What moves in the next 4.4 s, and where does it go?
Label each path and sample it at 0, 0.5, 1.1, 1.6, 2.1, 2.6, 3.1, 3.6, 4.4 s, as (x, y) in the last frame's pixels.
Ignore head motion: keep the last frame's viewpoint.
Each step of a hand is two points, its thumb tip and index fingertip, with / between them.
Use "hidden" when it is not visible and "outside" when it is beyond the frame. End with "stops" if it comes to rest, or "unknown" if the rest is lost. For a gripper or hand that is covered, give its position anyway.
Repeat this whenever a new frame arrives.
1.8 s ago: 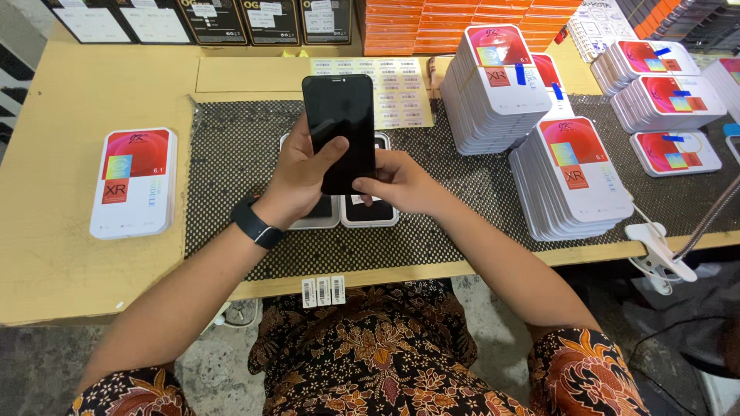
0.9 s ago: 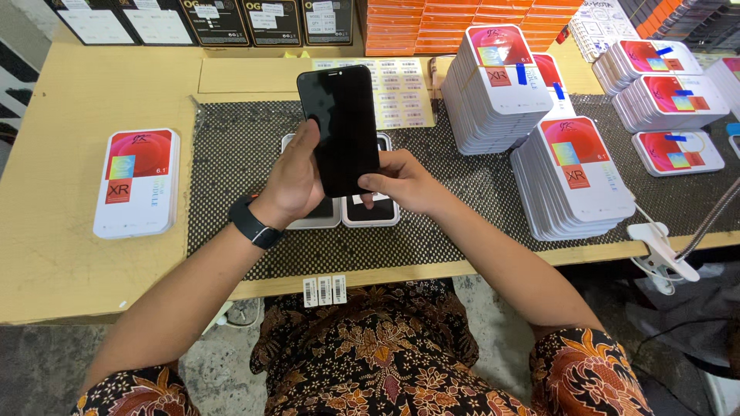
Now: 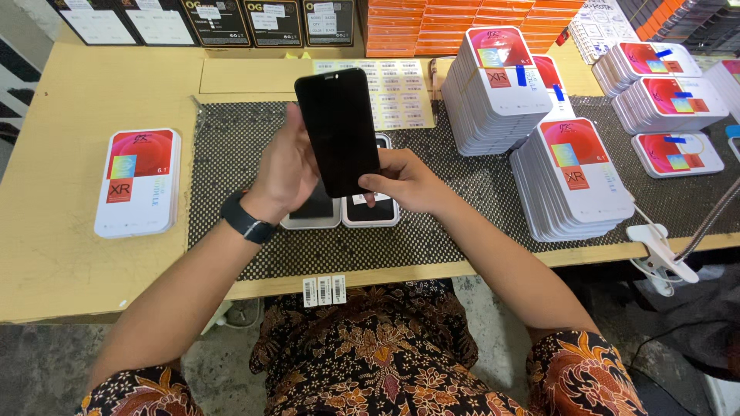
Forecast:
black phone screen panel: (340, 132) (334, 144) (358, 107) (334, 122) (352, 151) (354, 153) (358, 156) (368, 165) (349, 148)
left hand: (291, 117)/(327, 104) (299, 104)/(308, 79) (325, 129)/(313, 86) (363, 152)/(363, 150) (369, 176)/(379, 148) (361, 191)/(377, 157) (335, 175)/(386, 184) (335, 163)/(397, 187) (310, 136)/(374, 146)
right hand: (361, 182)/(360, 190) (361, 187)/(361, 194) (371, 157)/(367, 163) (350, 182)/(349, 132) (406, 135)/(404, 94) (409, 143)/(399, 108) (410, 142)/(402, 109) (407, 136)/(408, 122) (373, 181)/(378, 172)

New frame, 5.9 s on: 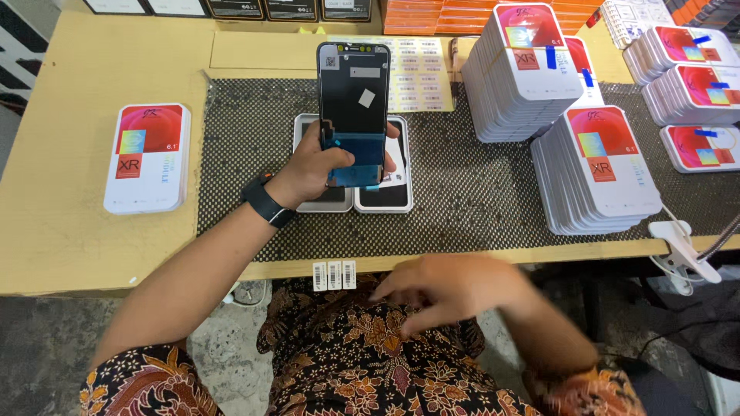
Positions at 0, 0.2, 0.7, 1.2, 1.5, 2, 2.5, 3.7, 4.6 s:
black phone screen panel: (353, 112) (355, 112) (360, 120) (372, 134) (373, 136) (371, 137) (367, 136) (358, 126) (371, 139)
small white barcode sticker: (349, 274) (349, 274) (349, 273) (398, 159) (382, 149) (378, 148) (373, 145) (362, 129) (377, 146)
left hand: (363, 157)/(394, 122) (363, 155)/(390, 129) (363, 170)/(399, 138) (360, 167)/(382, 158) (372, 169)/(382, 175) (372, 170)/(390, 159) (369, 178)/(391, 161) (325, 105)/(384, 116) (332, 123)/(397, 140)
right hand: (397, 326)/(374, 298) (393, 336)/(358, 283) (387, 309)/(357, 284) (393, 178)/(408, 162) (377, 155)/(391, 144) (372, 148)/(390, 143) (390, 146)/(441, 102) (374, 193)/(360, 160) (403, 194)/(378, 144)

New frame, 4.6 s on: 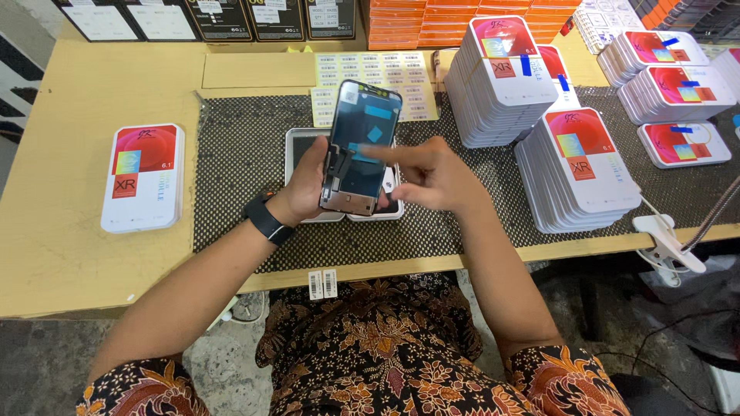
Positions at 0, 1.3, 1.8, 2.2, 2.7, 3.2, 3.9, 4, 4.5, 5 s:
black phone screen panel: (360, 148) (362, 146) (345, 127) (341, 123) (344, 126) (339, 117) (352, 110) (353, 113) (334, 113) (361, 154)
small white barcode sticker: (365, 154) (365, 151) (351, 128) (348, 126) (351, 129) (347, 121) hidden hidden hidden hidden
left hand: (321, 134)/(385, 148) (341, 136)/(383, 138) (320, 118)/(360, 128) (308, 107)/(355, 123) (321, 116)/(356, 139) (321, 122)/(362, 137) (338, 121)/(340, 95) (341, 122)/(342, 99) (318, 112)/(323, 94) (346, 149)/(335, 106)
right hand: (391, 198)/(366, 152) (398, 168)/(380, 105) (351, 186)/(337, 164) (346, 193)/(335, 156) (339, 202)/(334, 149) (339, 200)/(336, 135) (387, 136)/(387, 103) (395, 131)/(393, 106) (375, 194)/(369, 165) (404, 166)/(397, 135)

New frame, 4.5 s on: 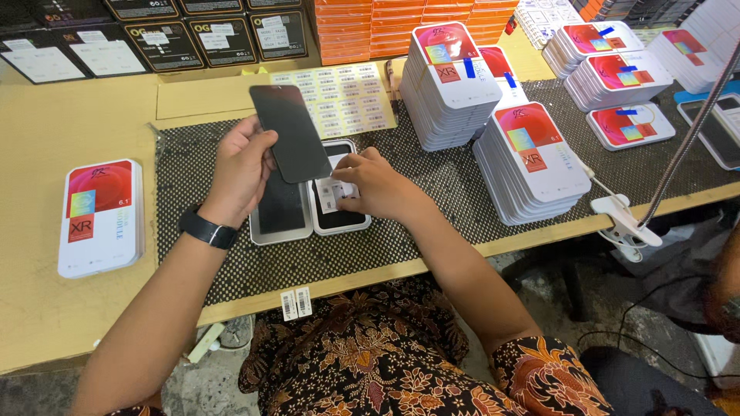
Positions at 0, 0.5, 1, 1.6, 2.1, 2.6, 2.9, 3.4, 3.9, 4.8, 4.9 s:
black phone screen panel: (290, 133) (323, 170) (339, 183) stops
left hand: (274, 133)/(277, 115) (307, 167)/(292, 126) (325, 183)/(313, 142) (325, 188)/(316, 151) (322, 189)/(315, 164) (338, 221)/(326, 181) (334, 226)/(327, 183) (332, 224)/(328, 182) (332, 222)/(326, 183) (283, 179)/(261, 143) (278, 175)/(260, 139)
right hand: (342, 208)/(333, 180) (367, 177)/(356, 147) (361, 189)/(353, 156) (360, 194)/(355, 163) (361, 193)/(356, 163) (359, 193)/(355, 162) (359, 194)/(355, 164) (365, 215)/(356, 173) (363, 214)/(356, 175) (350, 214)/(345, 171) (349, 216)/(345, 171)

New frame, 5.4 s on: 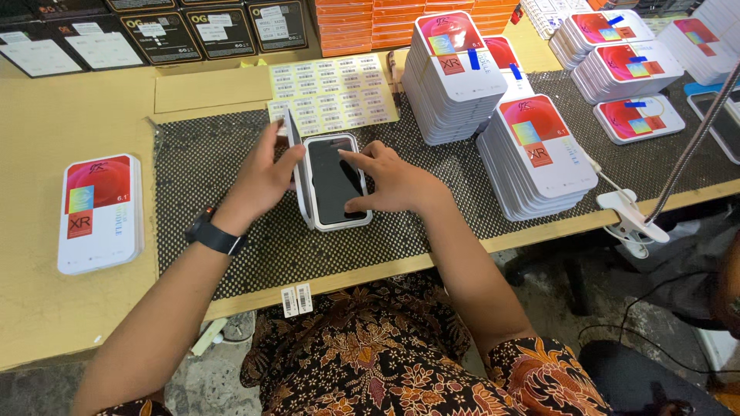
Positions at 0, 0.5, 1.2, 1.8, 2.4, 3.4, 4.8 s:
white and red XR screen box: (335, 183) (333, 177) (336, 178) (337, 180) (339, 182) (336, 183) (366, 181)
left hand: (311, 143)/(288, 119) (324, 177)/(317, 155) (321, 200)/(322, 163) (325, 201)/(321, 163) (335, 239)/(324, 160) (333, 239)/(319, 152) (351, 233)/(324, 145)
right hand: (346, 214)/(344, 155) (344, 216)/(343, 151) (366, 197)/(354, 152) (361, 203)/(359, 154) (363, 207)/(356, 151) (351, 178)/(354, 159) (353, 210)/(362, 156)

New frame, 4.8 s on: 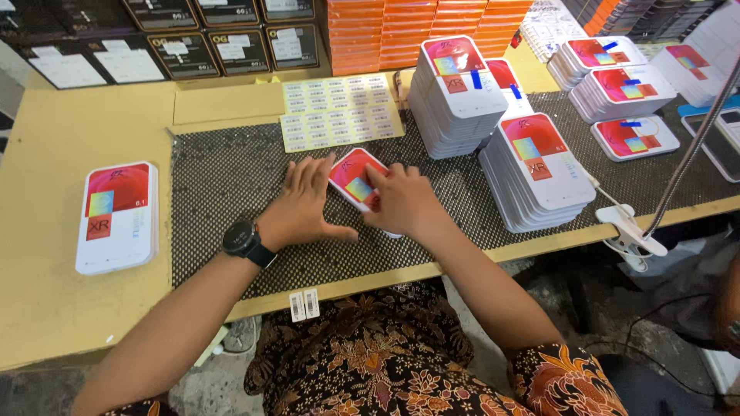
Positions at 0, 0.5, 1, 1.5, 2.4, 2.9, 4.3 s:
white and red XR screen box: (372, 191) (533, 161) (547, 155) stops
white and red XR screen box: (114, 217) (114, 217) (114, 217) (114, 217) (114, 217) (119, 214) (344, 208)
left hand: (357, 241)/(333, 156) (358, 209)/(337, 157) (357, 209)/(336, 163) (350, 211)/(336, 160) (309, 242)/(287, 218) (165, 226)/(105, 202) (315, 180)/(315, 169)
right hand: (359, 219)/(369, 168) (512, 202)/(542, 146) (513, 169)/(552, 137) (520, 179)/(553, 137) (405, 242)/(397, 225) (393, 245)/(383, 234) (337, 179)/(341, 155)

